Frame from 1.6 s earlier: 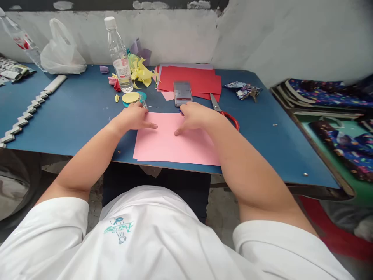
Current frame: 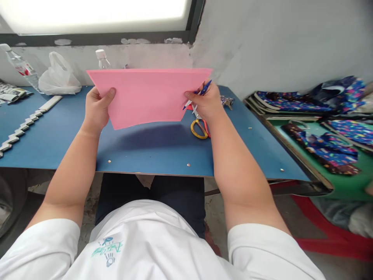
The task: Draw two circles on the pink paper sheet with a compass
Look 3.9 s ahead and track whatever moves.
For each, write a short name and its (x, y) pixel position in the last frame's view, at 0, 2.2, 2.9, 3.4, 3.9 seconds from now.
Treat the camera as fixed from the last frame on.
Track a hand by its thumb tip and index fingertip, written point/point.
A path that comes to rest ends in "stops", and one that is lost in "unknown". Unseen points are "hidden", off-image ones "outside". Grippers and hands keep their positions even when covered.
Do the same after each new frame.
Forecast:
pink paper sheets: (149, 96) (152, 103) (155, 102) (162, 140) (164, 145)
blue and white drawing compass: (198, 95) (208, 86) (211, 87) (192, 109) (193, 119)
left hand: (118, 87)/(114, 88) (120, 86)/(112, 69) unknown
right hand: (180, 89)/(195, 90) (191, 77)/(191, 70) (188, 85)/(191, 70) (183, 116)/(181, 113) (183, 126)/(187, 122)

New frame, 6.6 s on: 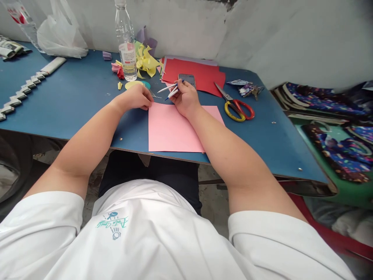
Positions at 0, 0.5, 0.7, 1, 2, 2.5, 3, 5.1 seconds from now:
pink paper sheets: (183, 128) (183, 128) (183, 128) (185, 128) (185, 128) (177, 124) (174, 123) (174, 111)
blue and white drawing compass: (174, 89) (177, 85) (177, 85) (174, 87) (176, 90) (207, 61) (185, 99) (220, 109)
left hand: (151, 107)/(154, 105) (151, 106)/(155, 104) (151, 106)/(155, 103) (151, 107)/(155, 104) (148, 107)/(152, 106) (144, 102)/(147, 101) (144, 99)/(147, 97) (141, 84)/(144, 81)
right hand: (175, 70)/(175, 85) (177, 69)/(180, 81) (174, 67)/(175, 82) (162, 77)/(169, 87) (167, 78)/(175, 87) (200, 50)/(206, 64) (175, 96)/(175, 95) (214, 85)/(214, 87)

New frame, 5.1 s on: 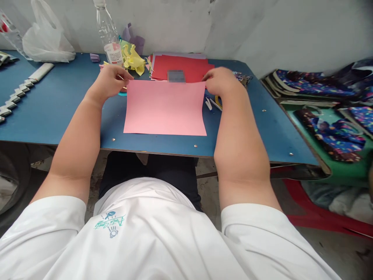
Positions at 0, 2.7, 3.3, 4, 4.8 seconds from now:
pink paper sheets: (166, 108) (169, 97) (168, 121) stops
left hand: (129, 84)/(133, 82) (126, 72)/(131, 67) (135, 103)/(138, 100) (136, 103)/(136, 102) (138, 117)/(136, 102)

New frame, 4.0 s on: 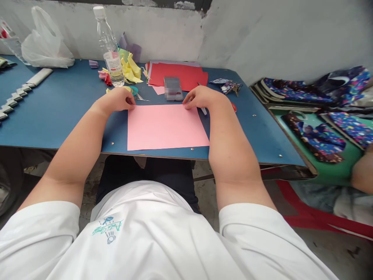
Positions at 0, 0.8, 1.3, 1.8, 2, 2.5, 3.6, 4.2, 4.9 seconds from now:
blue and white drawing compass: (204, 110) (204, 104) (204, 99) (154, 83) (147, 97) (151, 97) (138, 82) (140, 93) (139, 95)
left hand: (134, 108)/(134, 107) (136, 122)/(134, 107) (136, 124)/(134, 107) (136, 124)/(135, 108) stops
right hand: (186, 110)/(183, 107) (195, 100)/(198, 96) (199, 98)/(203, 98) (149, 71)/(156, 73) (138, 78)/(150, 87) (142, 94)/(150, 95) (124, 79)/(144, 78) (127, 100)/(139, 93) (126, 101)/(139, 95)

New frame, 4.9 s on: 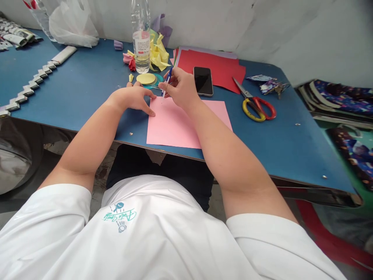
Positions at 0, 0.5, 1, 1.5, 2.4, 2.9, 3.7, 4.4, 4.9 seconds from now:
left hand: (154, 117)/(154, 99) (155, 117)/(154, 99) (155, 118)/(154, 98) (157, 119)/(155, 98) (159, 119)/(155, 98) (159, 120)/(155, 98) (157, 119)/(156, 98) (165, 119)/(156, 97) (164, 120)/(154, 95)

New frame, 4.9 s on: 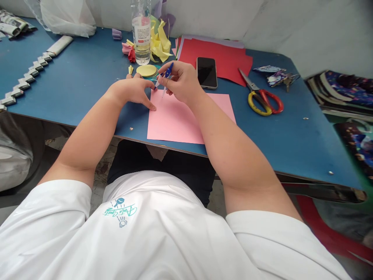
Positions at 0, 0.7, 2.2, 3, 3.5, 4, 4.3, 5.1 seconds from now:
left hand: (165, 115)/(155, 89) (154, 112)/(149, 91) (161, 113)/(152, 89) (161, 113)/(153, 89) (161, 114)/(153, 89) (159, 113)/(152, 91) (160, 113)/(153, 92) (154, 112)/(149, 86)
right hand: (151, 82)/(160, 77) (146, 83)/(156, 81) (146, 84)/(157, 83) (149, 73)/(165, 80) (154, 82)/(163, 78) (159, 69)/(164, 76) (157, 77)/(164, 71) (156, 70)/(164, 67)

